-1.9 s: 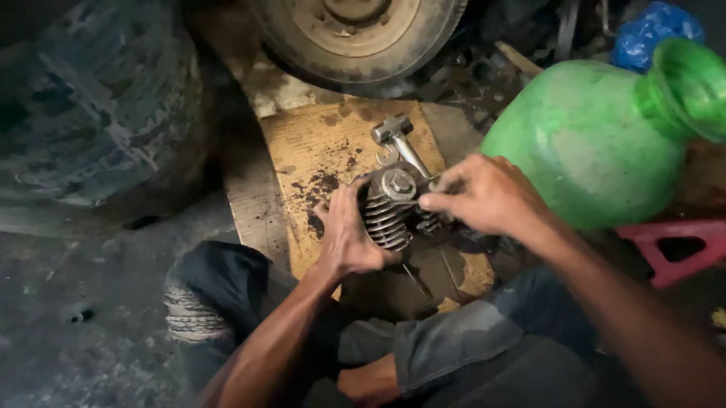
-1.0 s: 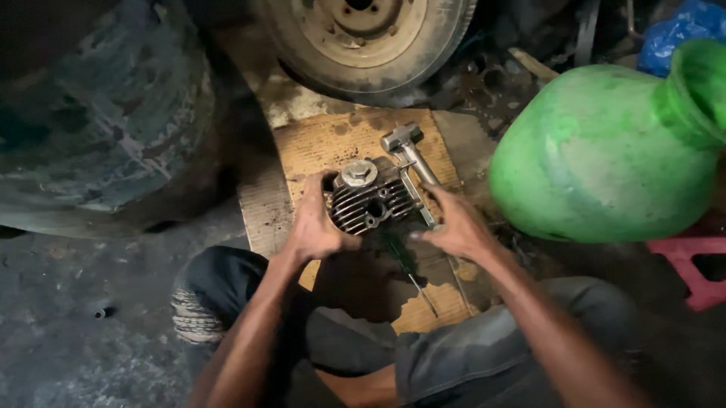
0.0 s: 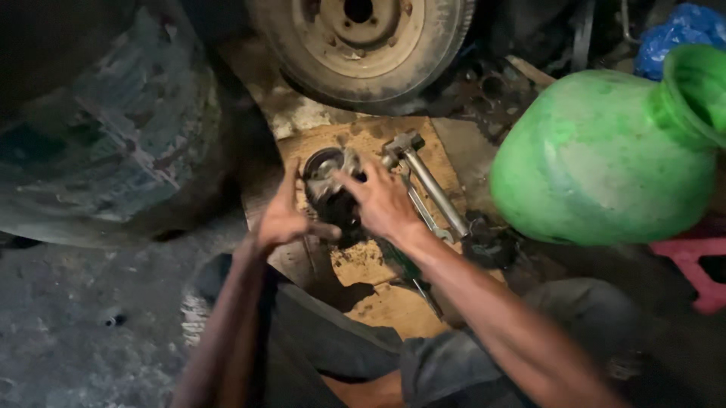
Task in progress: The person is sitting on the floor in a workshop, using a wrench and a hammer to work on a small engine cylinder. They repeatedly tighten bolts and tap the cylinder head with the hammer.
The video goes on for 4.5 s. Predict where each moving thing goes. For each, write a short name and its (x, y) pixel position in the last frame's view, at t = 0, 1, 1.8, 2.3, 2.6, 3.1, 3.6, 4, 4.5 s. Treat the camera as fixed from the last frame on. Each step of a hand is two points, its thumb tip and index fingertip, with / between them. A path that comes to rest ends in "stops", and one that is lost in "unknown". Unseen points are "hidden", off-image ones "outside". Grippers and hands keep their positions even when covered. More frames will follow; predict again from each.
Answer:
finned metal engine cylinder head: (337, 190) (345, 166) (331, 170) (393, 189) (362, 210) stops
flat hacksaw blade piece: hidden (469, 297) (469, 297) (469, 297) (469, 297) (469, 297) (469, 297) (434, 214) (412, 228)
left hand: (340, 234)/(293, 157) (344, 199)/(311, 141) (335, 199)/(301, 144) (393, 215)/(364, 129) (367, 240)/(331, 178) (355, 247)/(347, 169) (353, 245)/(343, 165) (376, 245)/(341, 160) (368, 245)/(346, 168)
right hand: (362, 189)/(338, 170) (371, 185)/(373, 152) (360, 189)/(357, 151) (405, 243)/(406, 224) (398, 237)/(410, 207) (421, 239)/(425, 207) (439, 256)/(438, 243) (437, 223)/(425, 201) (418, 240)/(406, 229)

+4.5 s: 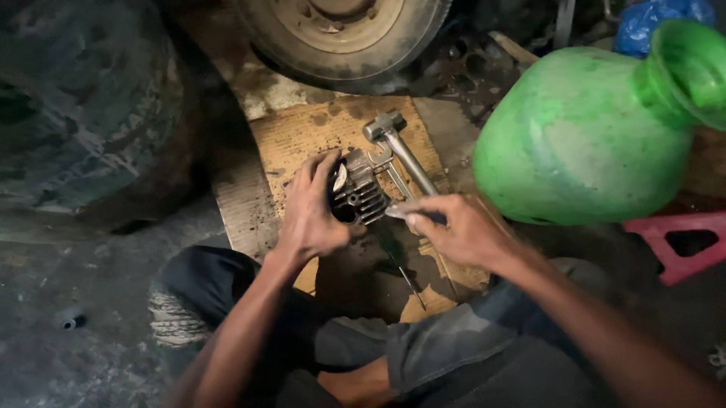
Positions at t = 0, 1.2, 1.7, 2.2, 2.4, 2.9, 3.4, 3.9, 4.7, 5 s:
finned metal engine cylinder head: (355, 190) (363, 199) (367, 196) (365, 198) (363, 195) (364, 194) (368, 192) (369, 192) (370, 193) (375, 196)
flat hacksaw blade piece: (411, 212) (395, 223) (387, 221) (401, 209) (389, 234) (397, 196) (409, 206) (397, 155) (415, 146) (408, 168)
left hand: (361, 231)/(334, 149) (366, 239)/(340, 159) (371, 238)/(345, 159) (366, 235)/(340, 160) (370, 230)/(336, 153) (365, 231)/(336, 156) (359, 234)/(343, 147) (363, 232)/(345, 155) (365, 233)/(346, 154) (366, 236)/(355, 157)
right hand: (414, 224)/(399, 213) (409, 223)/(409, 217) (400, 222)/(406, 216) (398, 217)/(405, 215) (396, 241)/(402, 233) (400, 205)/(417, 202) (435, 226)/(402, 203) (400, 161)/(403, 124) (419, 141)/(409, 124) (444, 105)/(420, 138)

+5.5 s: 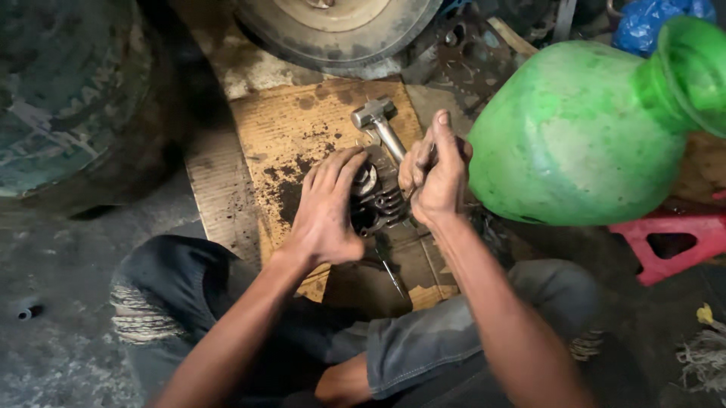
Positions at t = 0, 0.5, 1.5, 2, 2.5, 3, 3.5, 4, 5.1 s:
finned metal engine cylinder head: (375, 194) (377, 192) (387, 195) (387, 193) (391, 196) (386, 190) (378, 185) (367, 182) (370, 187)
flat hacksaw blade piece: (427, 165) (446, 172) (436, 176) (456, 172) (439, 168) (436, 177) (471, 165) (418, 177) (464, 162)
left hand: (367, 239)/(362, 153) (365, 236)/(358, 150) (372, 238)/(373, 157) (368, 236)/(368, 152) (375, 238)/(377, 156) (373, 231)/(370, 152) (362, 226)/(358, 146) (370, 220)/(348, 143) (354, 232)/(352, 147)
right hand: (457, 113)/(437, 154) (477, 109)/(459, 149) (465, 118)/(456, 152) (480, 115)/(464, 160) (474, 111)/(461, 152) (476, 124)/(465, 164) (513, 110)/(484, 152) (452, 120)/(444, 159) (508, 110)/(480, 144)

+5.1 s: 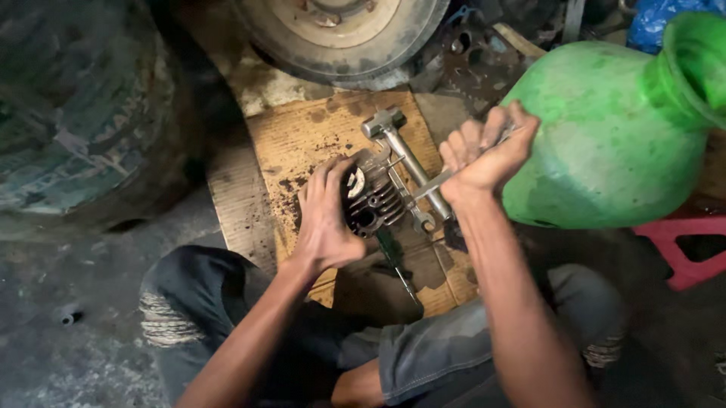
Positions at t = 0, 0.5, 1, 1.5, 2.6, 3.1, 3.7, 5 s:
finned metal engine cylinder head: (368, 195) (365, 191) (364, 189) (369, 194) (375, 194) (377, 195) (385, 200) (387, 193)
flat hacksaw blade piece: (459, 167) (464, 166) (471, 166) (449, 179) (460, 165) (451, 164) (450, 164) (444, 171)
left hand: (354, 239)/(348, 157) (359, 236)/(344, 155) (348, 225)/(349, 152) (360, 225)/(357, 156) (372, 234)/(355, 160) (382, 235)/(356, 161) (382, 240)/(369, 164) (370, 234)/(365, 158)
right hand: (501, 113)/(474, 148) (514, 114)/(485, 158) (515, 120)/(489, 158) (511, 117)/(489, 157) (491, 107)/(473, 134) (485, 108)/(467, 138) (496, 108)/(473, 147) (460, 132)/(447, 168)

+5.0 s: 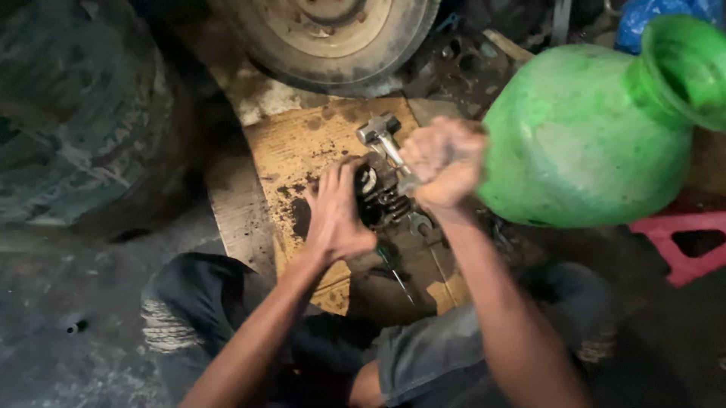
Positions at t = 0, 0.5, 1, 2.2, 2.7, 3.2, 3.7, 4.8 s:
finned metal engine cylinder head: (378, 194) (374, 192) (374, 194) (376, 201) (388, 204) (362, 221) (358, 210) (369, 195)
flat hacksaw blade piece: (429, 170) (431, 165) (422, 179) (439, 156) (435, 161) (431, 167) (414, 166) (413, 129)
left hand: (363, 234)/(355, 160) (364, 229)/(356, 158) (364, 232)/(353, 159) (357, 238)/(359, 160) (380, 242)/(379, 166) (330, 257)/(347, 171) (330, 247)/(344, 164) (347, 228)/(351, 154)
right hand: (442, 131)/(432, 167) (465, 118)/(452, 155) (475, 121)/(450, 164) (486, 94)/(460, 137) (464, 103)/(455, 140) (476, 102)/(450, 153) (472, 117)/(445, 157) (459, 57)/(439, 107)

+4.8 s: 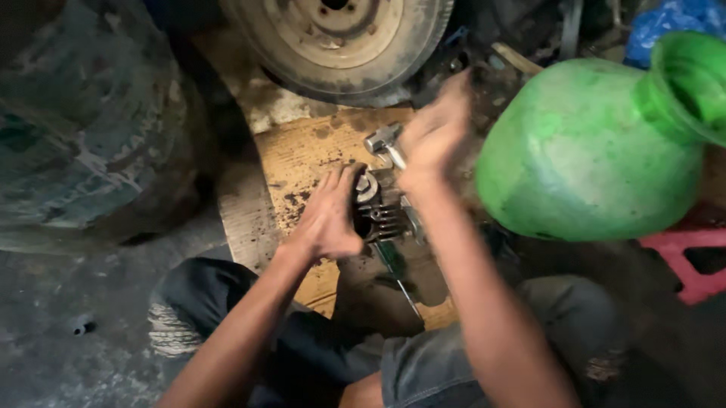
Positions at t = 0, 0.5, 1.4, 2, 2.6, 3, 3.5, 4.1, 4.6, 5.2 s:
finned metal engine cylinder head: (374, 205) (373, 200) (377, 205) (378, 212) (347, 223) (347, 215) (368, 218) (374, 219) (372, 221) (363, 228)
flat hacksaw blade piece: (420, 142) (431, 114) (432, 125) (408, 138) (425, 188) (399, 204) (399, 176) (443, 170) (416, 174) (353, 155)
left hand: (352, 238)/(358, 164) (350, 231)/(353, 162) (355, 231)/(364, 163) (361, 241)/(366, 165) (310, 257)/(330, 174) (325, 250)/(331, 173) (330, 252)/(342, 179) (369, 244)/(347, 183) (378, 243)/(349, 188) (377, 246)/(337, 182)
right hand: (466, 73)/(445, 120) (456, 76)/(439, 93) (461, 91)/(440, 120) (435, 98)/(420, 131) (433, 133)/(413, 152) (374, 188)/(381, 204) (387, 177)/(393, 177) (462, 124)/(446, 140) (429, 127)/(414, 136) (348, 136)/(352, 133)

